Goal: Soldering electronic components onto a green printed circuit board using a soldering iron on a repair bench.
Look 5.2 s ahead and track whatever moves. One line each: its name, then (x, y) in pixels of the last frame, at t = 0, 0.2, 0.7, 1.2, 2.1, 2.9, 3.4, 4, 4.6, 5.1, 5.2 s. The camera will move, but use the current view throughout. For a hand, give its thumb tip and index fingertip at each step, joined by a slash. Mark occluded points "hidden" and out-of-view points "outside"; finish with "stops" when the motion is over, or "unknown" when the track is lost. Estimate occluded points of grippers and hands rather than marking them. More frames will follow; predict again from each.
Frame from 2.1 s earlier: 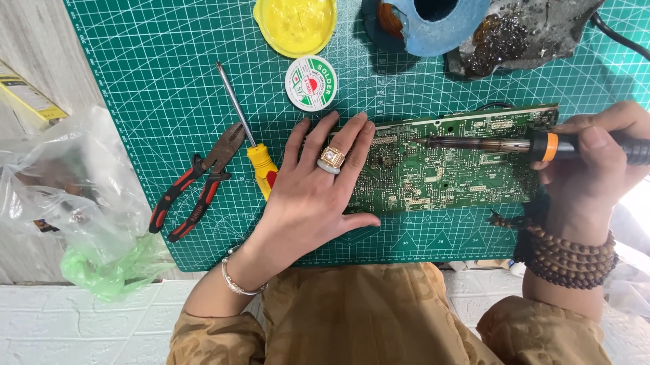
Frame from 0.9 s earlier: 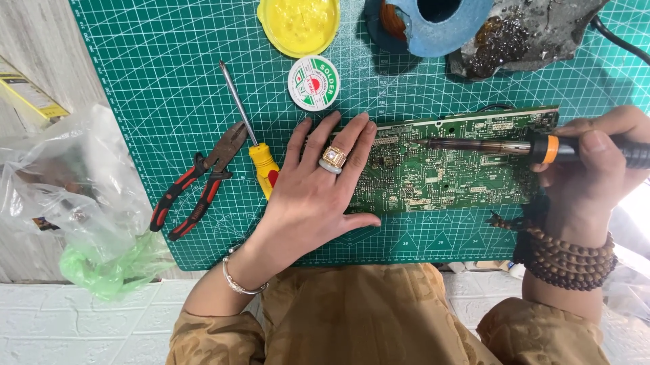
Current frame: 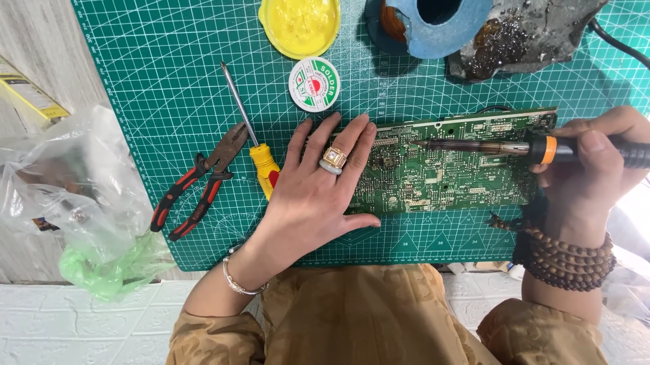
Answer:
right hand: (583, 130)/(572, 144) (584, 131)/(571, 142) (584, 131)/(573, 143) (585, 133)/(572, 144) (582, 132)/(572, 144) (579, 140)/(567, 144) (585, 141)/(569, 143) (582, 141)/(557, 142) (582, 140)/(553, 142) (578, 149)/(546, 145) (576, 147)/(548, 143)

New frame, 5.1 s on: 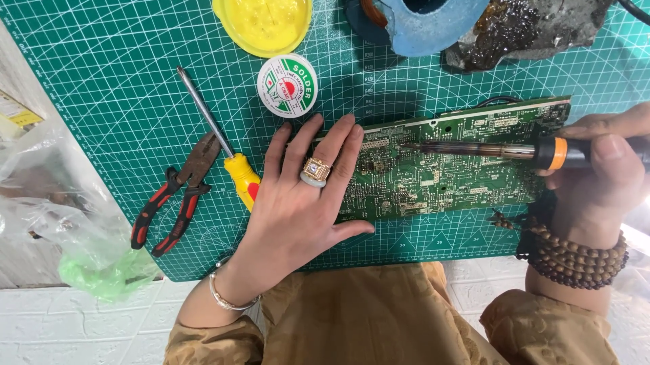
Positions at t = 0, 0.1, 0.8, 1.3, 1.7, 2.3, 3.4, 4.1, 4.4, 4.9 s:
right hand: (596, 140)/(559, 134) (595, 139)/(561, 133) (609, 132)/(573, 135) (607, 130)/(573, 134) (607, 130)/(576, 132) (607, 131)/(585, 131) (604, 128)/(584, 134) stops

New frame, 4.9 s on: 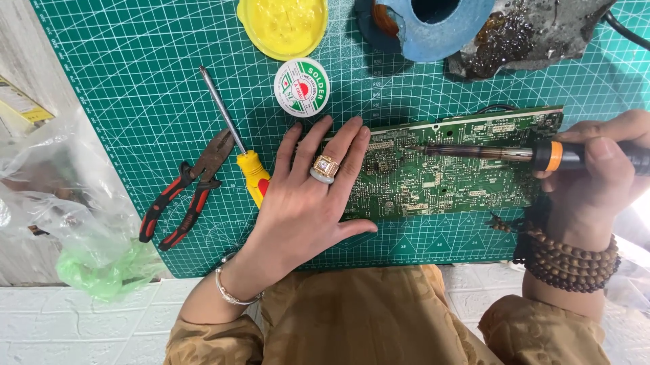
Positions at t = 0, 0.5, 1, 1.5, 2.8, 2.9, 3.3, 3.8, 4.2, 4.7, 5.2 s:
black and orange soldering iron: (548, 156) (548, 156) (548, 156) (552, 157) (547, 156) (547, 156) (566, 174) (550, 208) (528, 210) (503, 215) (499, 215)
green printed circuit board: (442, 167) (442, 167) (442, 167) (442, 167) (442, 167) (442, 167) (443, 172) (444, 159) (453, 153) (457, 145) (457, 145)
left hand: (376, 228)/(366, 132) (376, 228)/(366, 133) (376, 228)/(365, 132) (376, 228)/(365, 133) (377, 229)/(367, 132) (377, 229)/(367, 132) (381, 233)/(370, 140) (401, 226)/(366, 156) (410, 227)/(360, 149) (413, 223)/(359, 144) (414, 222)/(361, 142)
right hand: (592, 135)/(578, 144) (589, 136)/(576, 143) (587, 136)/(573, 144) (596, 136)/(574, 141) (596, 135)/(583, 147) (596, 135)/(583, 149) (621, 170)/(588, 165) (580, 221)/(555, 188) (555, 218)/(533, 192) (524, 228)/(509, 196) (520, 224)/(503, 197)

